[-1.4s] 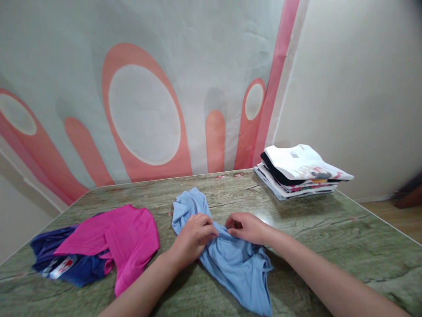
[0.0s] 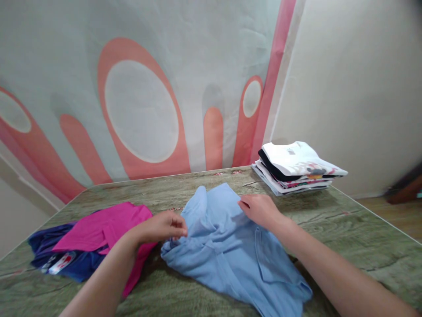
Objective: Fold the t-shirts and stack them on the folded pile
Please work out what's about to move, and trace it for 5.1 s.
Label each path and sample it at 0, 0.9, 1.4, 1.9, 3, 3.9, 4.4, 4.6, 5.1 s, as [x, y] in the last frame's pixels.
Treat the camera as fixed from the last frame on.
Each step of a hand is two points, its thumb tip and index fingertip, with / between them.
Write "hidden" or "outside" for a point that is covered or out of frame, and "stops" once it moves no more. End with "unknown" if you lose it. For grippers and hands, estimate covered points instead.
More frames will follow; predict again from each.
light blue t-shirt: [228, 247] [234, 231] [224, 236] [222, 232] [226, 241] [237, 244] [222, 230] [223, 229] [224, 235]
left hand: [189, 228]/[188, 231] [200, 226]/[201, 220] [179, 219]/[185, 219] [182, 220]/[194, 211] [229, 211]/[235, 201] [185, 215]/[189, 212] [197, 202]/[202, 194] [214, 218]/[214, 202] [213, 246]/[219, 226]
right hand: [241, 205]/[243, 208] [246, 201]/[243, 193] [246, 201]/[243, 193] [246, 201]/[244, 193] [235, 217]/[230, 220] [243, 209]/[238, 204] [247, 206]/[241, 198] [242, 209]/[234, 201] [233, 216]/[229, 204]

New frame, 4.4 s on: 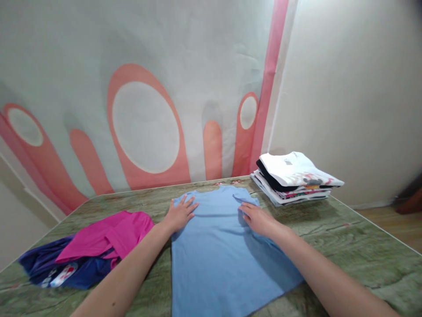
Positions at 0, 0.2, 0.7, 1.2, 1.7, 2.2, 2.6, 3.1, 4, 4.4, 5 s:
light blue t-shirt: [221, 242] [222, 241] [222, 248] [220, 245] [214, 234] [210, 230] [211, 227] [210, 227] [211, 230] stops
left hand: [196, 214]/[202, 205] [213, 230]/[213, 214] [211, 260]/[218, 238] [207, 257]/[215, 242] [203, 249]/[207, 241] [199, 283]/[200, 272] [198, 249]/[194, 247] [198, 244]/[196, 253] [206, 269]/[204, 274] [204, 279]/[206, 281] [210, 290]/[205, 286]
right hand: [247, 217]/[240, 208] [241, 220]/[233, 212] [232, 228]/[228, 216] [241, 220]/[235, 214] [235, 224]/[230, 225] [235, 276]/[226, 271] [214, 273]/[209, 256] [213, 247]/[217, 257] [215, 265]/[212, 270] [216, 269]/[212, 275] [218, 279]/[215, 280]

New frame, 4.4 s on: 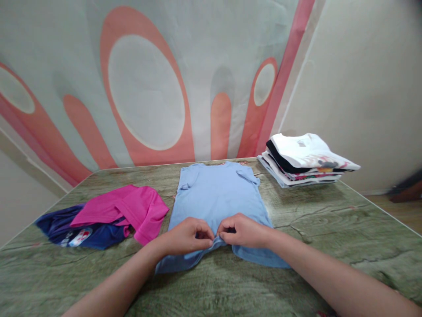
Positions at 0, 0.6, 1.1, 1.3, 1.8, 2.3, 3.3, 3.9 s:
light blue t-shirt: [220, 204] [220, 205] [218, 203] [218, 201] [217, 198] [212, 185] [210, 185] [204, 111]
left hand: [213, 245]/[214, 247] [219, 255]/[214, 251] [201, 210]/[199, 215] [199, 212]/[195, 215] [166, 199]/[172, 195] [153, 191]/[153, 193] [122, 188]/[128, 180] [99, 80]/[104, 71]
right hand: [224, 238]/[219, 242] [225, 246]/[222, 247] [227, 216]/[235, 220] [232, 207]/[234, 210] [240, 200]/[242, 201] unknown

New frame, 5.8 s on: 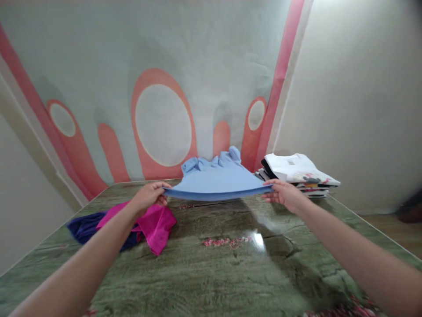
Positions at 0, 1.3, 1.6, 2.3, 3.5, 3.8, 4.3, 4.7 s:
light blue t-shirt: [215, 179] [215, 189] [217, 158] [221, 244] [220, 239] stops
right hand: [270, 189]/[267, 185] [267, 142]/[269, 140] [288, 152]/[285, 150] [301, 259]/[297, 264] [224, 185]/[227, 190] [227, 189]/[227, 189] [231, 182]/[231, 183] [235, 181]/[239, 189]

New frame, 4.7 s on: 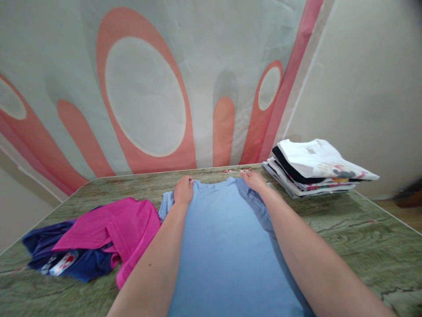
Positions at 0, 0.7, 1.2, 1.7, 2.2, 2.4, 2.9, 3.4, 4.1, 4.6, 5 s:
light blue t-shirt: [221, 240] [224, 244] [224, 245] [225, 246] [225, 246] [225, 247] [225, 247] [225, 249] [225, 249] [226, 247] [226, 245]
left hand: [192, 181]/[193, 180] [205, 189]/[206, 187] stops
right hand: [241, 173]/[244, 182] [238, 187]/[238, 190] [238, 198]/[233, 195] [243, 203]/[239, 204] [239, 201]/[238, 201] [240, 202]/[239, 202] [242, 201]/[240, 201] [245, 202]/[242, 202] [244, 202]/[242, 201] [246, 192]/[244, 192] [246, 180]/[247, 180]

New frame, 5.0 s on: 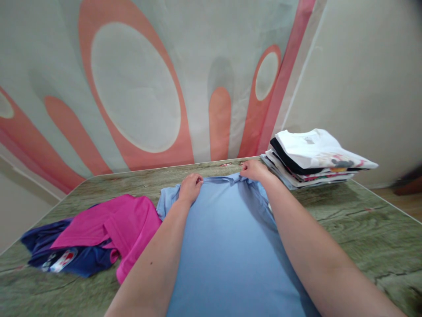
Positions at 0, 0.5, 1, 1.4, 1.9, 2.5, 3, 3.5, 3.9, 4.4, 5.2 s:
light blue t-shirt: [223, 238] [223, 238] [221, 238] [221, 238] [221, 236] [219, 227] [222, 236] stops
left hand: [202, 182]/[203, 182] [194, 181]/[191, 179] [190, 179]/[191, 178] [189, 180]/[189, 179] [202, 180]/[206, 177] [207, 183]/[208, 175] [221, 187]/[221, 177] [201, 194]/[199, 183] [221, 275]/[229, 244] [221, 213]/[219, 196] [205, 224]/[206, 204]
right hand: [243, 174]/[244, 174] [242, 173]/[243, 172] [240, 174]/[237, 172] [236, 176]/[235, 175] [236, 171]/[236, 172] [246, 169]/[244, 170] [223, 187]/[222, 177] [228, 203]/[227, 189] [249, 222]/[243, 204] [229, 214]/[223, 200] [245, 245]/[235, 220]

